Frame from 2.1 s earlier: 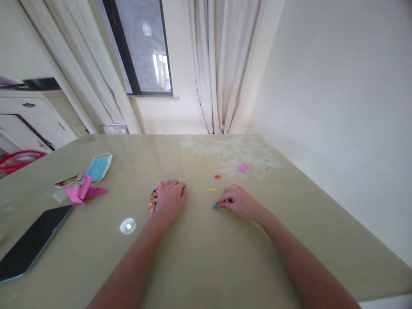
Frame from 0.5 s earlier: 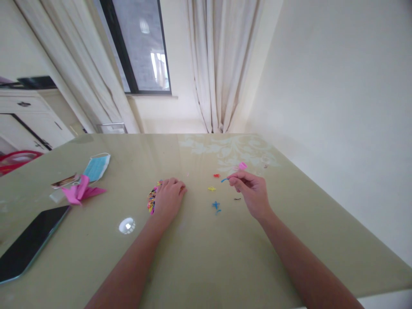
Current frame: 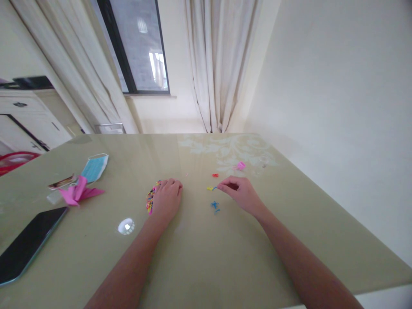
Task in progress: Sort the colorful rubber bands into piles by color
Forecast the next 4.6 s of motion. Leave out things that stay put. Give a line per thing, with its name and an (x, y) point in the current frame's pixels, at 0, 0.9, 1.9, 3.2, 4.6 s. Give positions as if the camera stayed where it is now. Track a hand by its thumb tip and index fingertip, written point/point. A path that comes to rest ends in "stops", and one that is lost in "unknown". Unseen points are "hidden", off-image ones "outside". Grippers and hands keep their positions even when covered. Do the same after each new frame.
red rubber band: hidden (186, 183) (190, 188) hidden (198, 188)
left hand: (180, 187)/(181, 190) (182, 181)/(184, 182) (181, 181)/(183, 183) (206, 187)/(207, 188) (198, 188)/(198, 185)
right hand: (217, 185)/(219, 190) (217, 195)/(216, 200) (212, 193)/(212, 196) (213, 192)/(211, 191) (214, 188)/(214, 191)

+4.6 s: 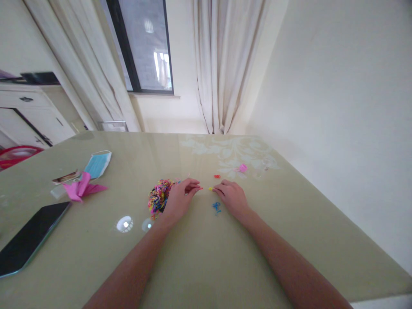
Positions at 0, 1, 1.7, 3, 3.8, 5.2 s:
red rubber band: (200, 188) (221, 179) (220, 177) hidden hidden hidden
red rubber band: hidden hidden hidden (211, 188) (223, 179) hidden
left hand: (199, 188)/(200, 185) (190, 186)/(191, 183) (181, 185)/(182, 187) (204, 186)/(204, 185) (181, 186)/(181, 187) (205, 185)/(204, 185)
right hand: (215, 189)/(215, 192) (224, 179)/(222, 182) (227, 175)/(224, 176) (218, 187)/(215, 188) (228, 180)/(225, 179) (206, 190)/(204, 188)

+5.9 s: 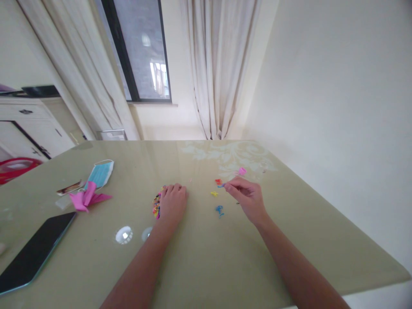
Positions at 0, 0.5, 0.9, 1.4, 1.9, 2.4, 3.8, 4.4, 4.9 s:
blue rubber band: (221, 186) (217, 209) hidden hidden hidden hidden hidden hidden hidden
blue rubber band: hidden hidden hidden (191, 187) (209, 195) (227, 187) hidden hidden hidden
red rubber band: hidden hidden hidden hidden hidden hidden (211, 197) (235, 187) (219, 180)
left hand: (185, 193)/(185, 194) (185, 187)/(186, 189) (184, 185)/(189, 185) (190, 183)/(192, 183) (210, 195)/(209, 194) (188, 194)/(188, 192) (211, 196)/(209, 193) (184, 194)/(184, 193) (185, 188)/(187, 189)
right hand: (226, 185)/(224, 189) (221, 210)/(218, 211) (220, 204)/(217, 207) (215, 197)/(213, 198) (212, 197)/(209, 195) (230, 181)/(227, 184) (210, 201)/(210, 199) (236, 185)/(235, 183) (221, 178)/(218, 179)

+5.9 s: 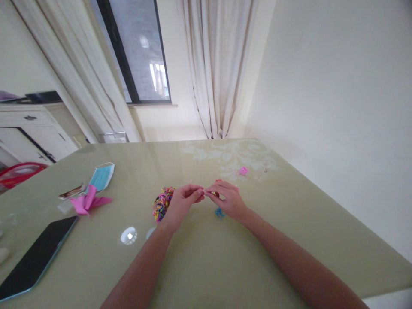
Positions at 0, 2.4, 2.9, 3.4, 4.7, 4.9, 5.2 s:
light pink rubber band: (205, 192) (196, 181) (234, 177) (236, 184) (236, 192) hidden hidden
black rubber band: hidden hidden hidden hidden (185, 185) (190, 184) (206, 191)
right hand: (205, 195)/(203, 194) (200, 181)/(196, 182) (236, 177)/(235, 178) (237, 176)/(236, 177) (240, 189)/(237, 192) (244, 187)/(240, 189) (218, 197)/(216, 189)

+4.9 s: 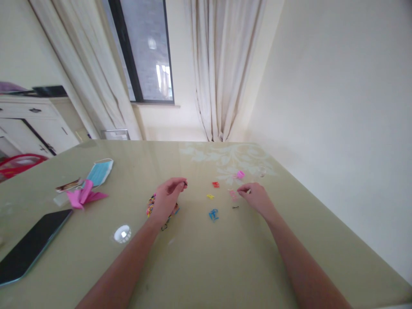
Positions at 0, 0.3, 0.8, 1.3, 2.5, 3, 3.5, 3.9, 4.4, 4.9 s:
black rubber band: (185, 185) (201, 192) (209, 196) (223, 187) (236, 207) hidden hidden hidden hidden hidden
yellow rubber band: hidden hidden hidden hidden hidden hidden (187, 189) (193, 191) (207, 203) (221, 191)
left hand: (185, 182)/(186, 182) (199, 191)/(200, 190) (206, 196)/(206, 198) (178, 198)/(177, 198) (175, 190)/(181, 184) (180, 185)/(182, 185) (186, 189)/(186, 191) (195, 192)/(194, 190) (208, 200)/(206, 201) (185, 199)/(186, 202)
right hand: (239, 191)/(236, 193) (212, 199)/(211, 191) (214, 199)/(210, 199) (231, 190)/(226, 190) (232, 196)/(235, 200) (219, 199)/(221, 204) (211, 206)/(211, 209) (209, 201)/(209, 198) (210, 204)/(207, 204) (225, 192)/(223, 194)

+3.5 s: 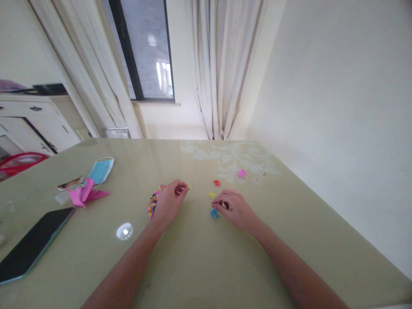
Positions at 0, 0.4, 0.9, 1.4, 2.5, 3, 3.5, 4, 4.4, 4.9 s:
yellow rubber band: (189, 187) (194, 189) (209, 201) (223, 189) hidden hidden hidden hidden hidden hidden
yellow rubber band: hidden hidden hidden hidden (206, 200) (222, 187) (213, 194) hidden hidden hidden
light pink rubber band: hidden hidden hidden hidden hidden hidden hidden (195, 192) (206, 202) (226, 184)
left hand: (188, 188)/(187, 190) (197, 191)/(195, 188) (210, 198)/(208, 200) (186, 198)/(188, 200) (205, 198)/(208, 201) (180, 197)/(180, 196) (181, 192)/(182, 194) (195, 191)/(194, 187) (208, 204)/(207, 196) (183, 196)/(185, 198)
right hand: (213, 204)/(212, 207) (211, 200)/(210, 196) (212, 203)/(209, 203) (228, 190)/(225, 193) (208, 202)/(206, 201) (225, 186)/(225, 191) (216, 193)/(214, 196) (215, 194)/(212, 195) (208, 202)/(206, 204) (231, 184)/(233, 190)

